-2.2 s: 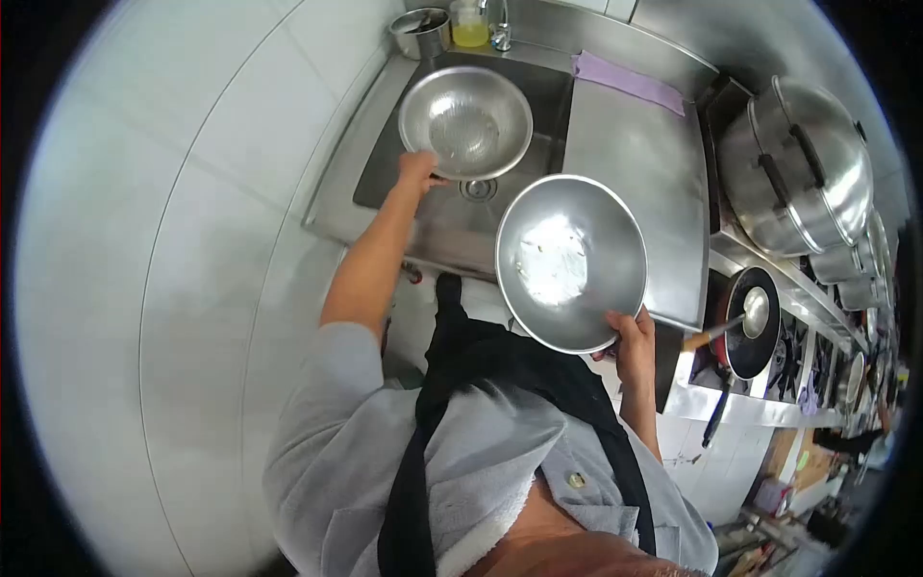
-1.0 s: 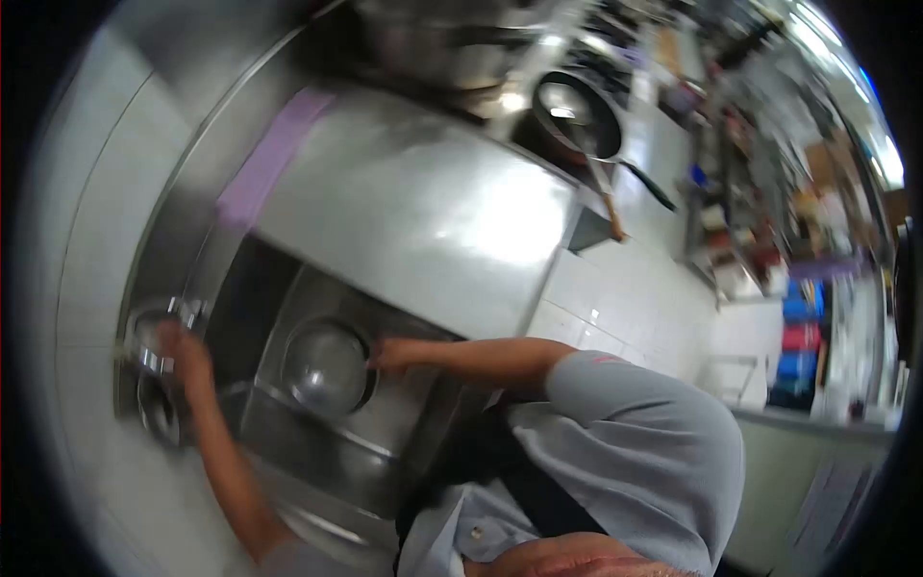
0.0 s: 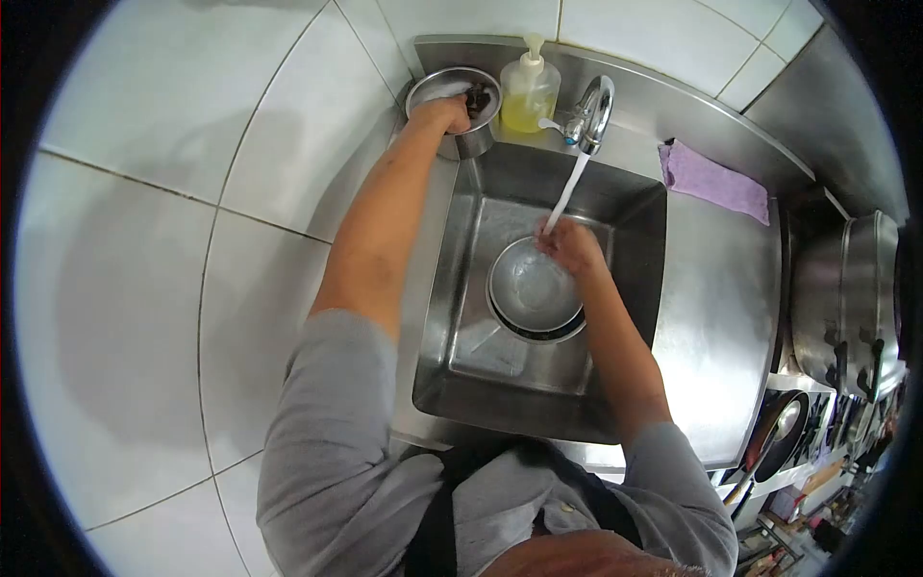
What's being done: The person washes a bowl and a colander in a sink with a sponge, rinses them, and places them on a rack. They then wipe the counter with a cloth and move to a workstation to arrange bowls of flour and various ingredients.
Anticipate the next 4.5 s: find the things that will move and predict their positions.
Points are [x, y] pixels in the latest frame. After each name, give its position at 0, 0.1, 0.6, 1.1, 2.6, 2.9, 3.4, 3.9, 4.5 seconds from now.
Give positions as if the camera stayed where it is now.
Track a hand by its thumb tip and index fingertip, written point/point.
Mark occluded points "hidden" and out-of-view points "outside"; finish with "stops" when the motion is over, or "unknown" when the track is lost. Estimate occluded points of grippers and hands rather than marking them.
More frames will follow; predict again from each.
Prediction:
steel mixing bowl: [535, 286] [535, 286] [535, 286] [536, 284] [562, 293] [562, 284] [572, 267] [578, 258] [568, 308]
green and white sponge: hidden hidden [449, 112] [515, 226] [579, 258] [594, 259] [601, 271] [608, 289] [554, 227]
left hand: [456, 123]/[459, 101] [456, 121]/[459, 97] [441, 97]/[434, 73] [504, 224]/[505, 205] [582, 270]/[577, 256] [594, 266]/[590, 249] [605, 286]/[605, 263] [599, 297]/[603, 276] [569, 261]/[566, 228]
right hand: [554, 218]/[543, 218] [576, 243]/[566, 241] [584, 310]/[597, 308] [572, 308]/[582, 303] [602, 317]/[600, 315] [605, 311]/[605, 309] [612, 292]/[611, 290] [610, 276]/[609, 273] [597, 278]/[593, 290]

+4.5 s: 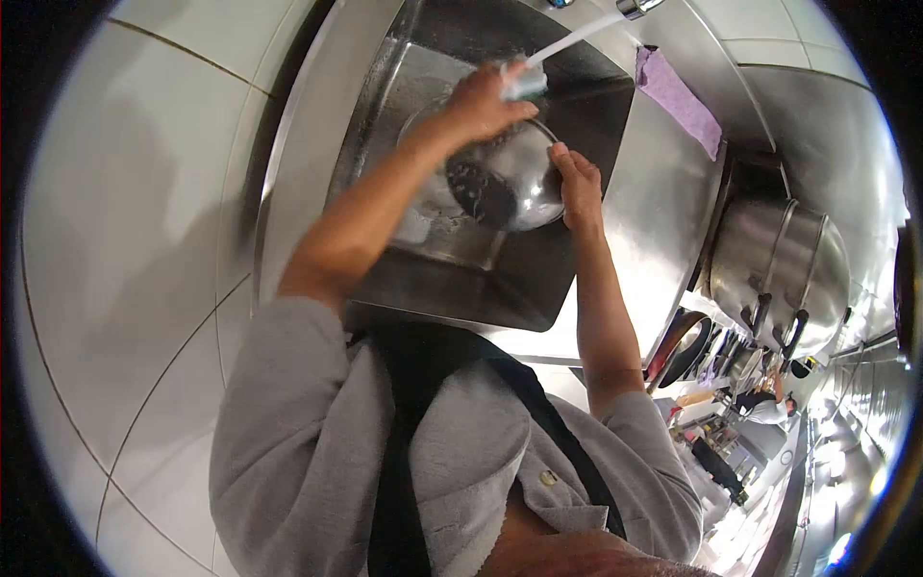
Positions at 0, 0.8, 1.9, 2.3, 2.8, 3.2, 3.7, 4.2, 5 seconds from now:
steel mixing bowl: [509, 176] [547, 161] [574, 151] [551, 125] [491, 125] [489, 143] [533, 137] [540, 137] [526, 127]
green and white sponge: [524, 81] [524, 139] [543, 143] [478, 121] [500, 116] [515, 112] [544, 178] [484, 124] [474, 112]
left hand: [534, 122]/[537, 85] [524, 139]/[532, 124] [557, 158]/[542, 129] [488, 122]/[468, 105] [524, 175]/[523, 156] [508, 129]/[520, 113] [530, 173]/[548, 158] [494, 147]/[478, 130] [470, 132]/[455, 120]
right hand: [558, 149]/[545, 161] [602, 162]/[585, 156] [625, 176]/[605, 160] [599, 163]/[582, 147] [534, 125]/[502, 138] [528, 189]/[524, 182] [561, 181]/[551, 175] [558, 182]/[573, 156] [542, 178]/[546, 165]

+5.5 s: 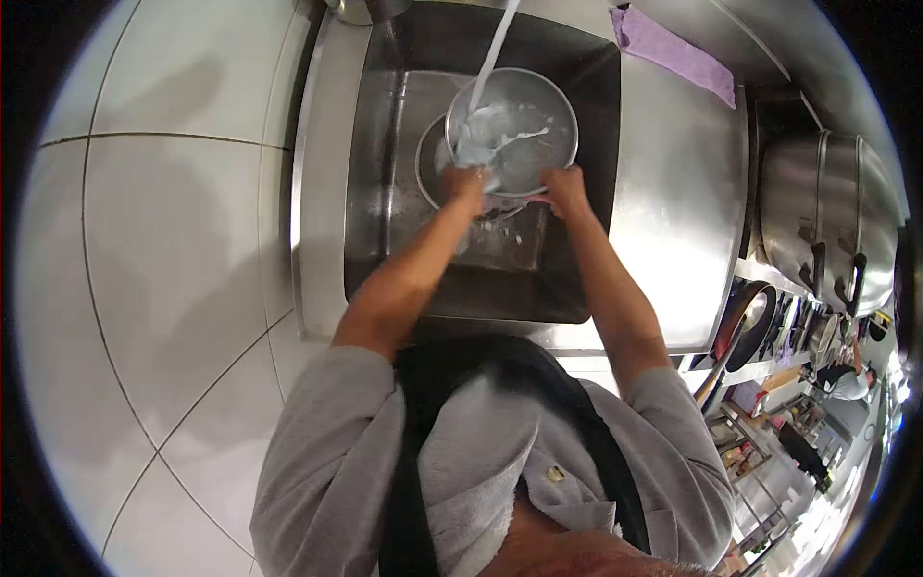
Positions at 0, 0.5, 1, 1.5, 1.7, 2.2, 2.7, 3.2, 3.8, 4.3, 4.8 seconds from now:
steel mixing bowl: [512, 133] [514, 139] [511, 130] [502, 129] [484, 123] [487, 125] [502, 121] [456, 105] [494, 100] [510, 83] [449, 99]
green and white sponge: [475, 167] [477, 118] [482, 110] [500, 113] [546, 111] [532, 101] [485, 99] [502, 118] [434, 28] [493, 123] [413, 161]
left hand: [478, 167]/[470, 165] [465, 134]/[454, 117] [471, 125]/[489, 96] [491, 134]/[502, 119] [528, 111]/[526, 90] [536, 101]/[530, 96] [484, 116]/[489, 96] [509, 145]/[493, 106] [451, 35]/[437, 23] [494, 137]/[495, 116] [424, 169]/[410, 151]
right hand: [544, 171]/[545, 160] [553, 175]/[555, 165] [543, 168]/[536, 166] [539, 163]/[535, 166] [520, 159]/[517, 159] [532, 162]/[528, 162] [542, 152]/[542, 153] [492, 85]/[498, 92] [568, 74]/[544, 81] [570, 109]/[555, 97] [467, 119]/[464, 116]

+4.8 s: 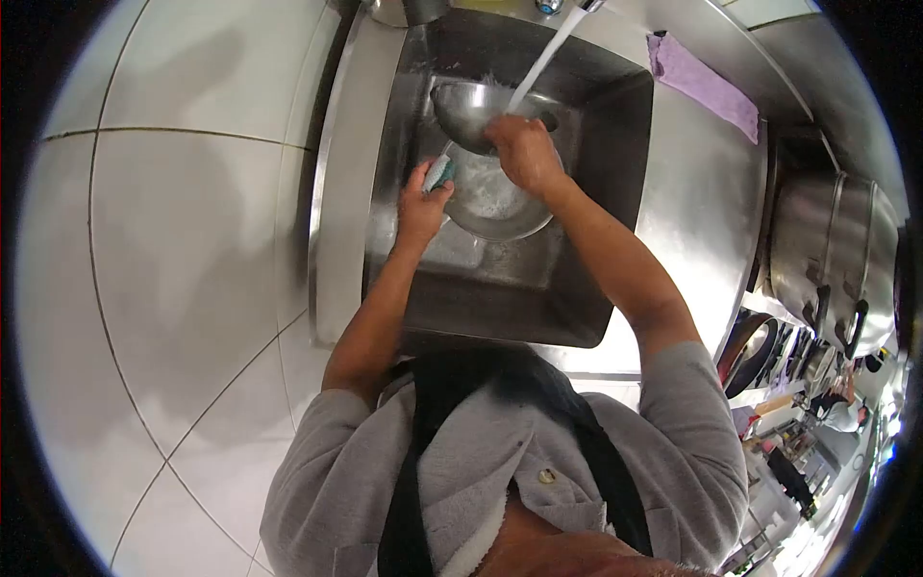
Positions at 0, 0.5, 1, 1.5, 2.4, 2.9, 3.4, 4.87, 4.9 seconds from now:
steel mixing bowl: [482, 115] [513, 125] [533, 139] [726, 129] [720, 149] stops
perforated steel colander: [496, 195] [496, 195] [496, 195] [496, 195] [509, 177] [507, 188] [540, 159] [549, 181] [545, 187]
green and white sponge: [438, 175] [447, 180] [439, 173] [444, 171] [435, 173] [544, 136] [590, 184] [605, 173] [610, 155]
left hand: [450, 184]/[436, 164] [456, 190]/[445, 168] [451, 185]/[437, 163] [454, 182]/[439, 162] [425, 161]/[426, 152] [545, 149]/[541, 127] [589, 190]/[590, 178] [610, 181]/[609, 165] [614, 168]/[613, 152]
right hand: [498, 137]/[495, 134] [525, 180]/[519, 175] [559, 151]/[557, 149] [741, 207]/[737, 202] [576, 204]/[579, 193] [568, 231]/[571, 230] [595, 201]/[595, 201] [623, 175]/[604, 178] [618, 175]/[603, 179]

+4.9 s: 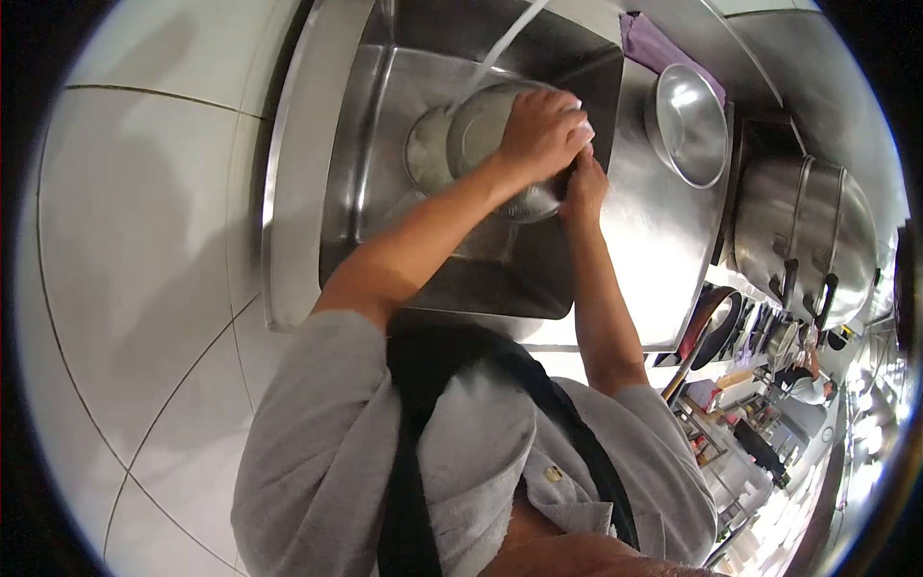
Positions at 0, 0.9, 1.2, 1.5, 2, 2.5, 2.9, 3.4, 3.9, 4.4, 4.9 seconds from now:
perforated steel colander: [513, 153] [469, 103] [483, 88] [458, 89] [450, 114] [502, 80] [508, 83] [435, 96] [501, 75] [460, 113] [491, 83]
green and white sponge: [581, 123] [385, 91] [421, 91] [486, 73] [475, 67] [523, 124] [500, 132] [387, 175] [385, 182] [386, 191] [411, 222]
left hand: [585, 135]/[584, 119] [392, 82]/[369, 87] [438, 76]/[436, 63] [485, 92]/[483, 67] [472, 77]/[468, 50] [516, 119]/[527, 101] [493, 131]/[500, 113] [385, 175]/[371, 148] [386, 190]/[374, 165] [386, 191]/[377, 171] [397, 201]/[394, 187]
right hand: [586, 145]/[570, 149] [538, 131]/[518, 129] [531, 123]/[503, 113] [523, 66]/[481, 81] [509, 156]/[507, 149] [548, 128]/[541, 128] [551, 131]/[547, 128] [493, 82]/[494, 91] [561, 76]/[562, 58] [524, 138]/[523, 129] [568, 103]/[530, 61]

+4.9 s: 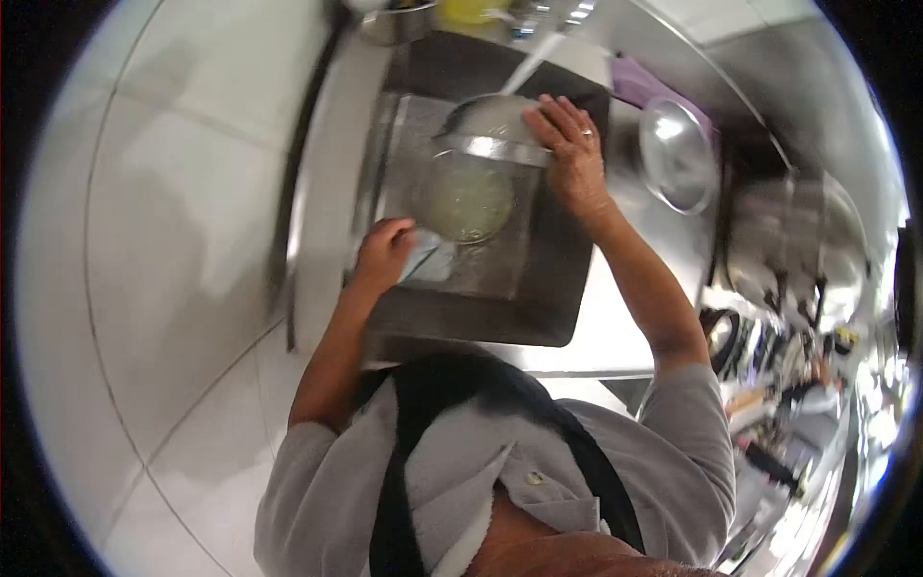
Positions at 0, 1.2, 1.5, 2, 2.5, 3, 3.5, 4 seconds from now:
perforated steel colander: [495, 130] [688, 153] stops
steel mixing bowl: [466, 198] [484, 192] [505, 173] [485, 178] [519, 167] [518, 156] [506, 169] [517, 201]
green and white sponge: [425, 257] [408, 244] [448, 217] [510, 154] [555, 196] [508, 154] [546, 206] [534, 139]
left hand: [413, 237]/[411, 225] [406, 224]/[407, 221] [442, 197]/[445, 194] [512, 164]/[509, 140] [544, 199]/[557, 177] [513, 179]/[522, 154] [524, 233]/[536, 211] [545, 157]/[540, 134]
right hand: [562, 146]/[528, 110] [519, 192]/[523, 183] [553, 159]/[556, 148] [547, 197]/[546, 204] [575, 191]/[574, 194] [558, 186]/[557, 184] [557, 186]/[553, 190] [556, 167]/[545, 186]

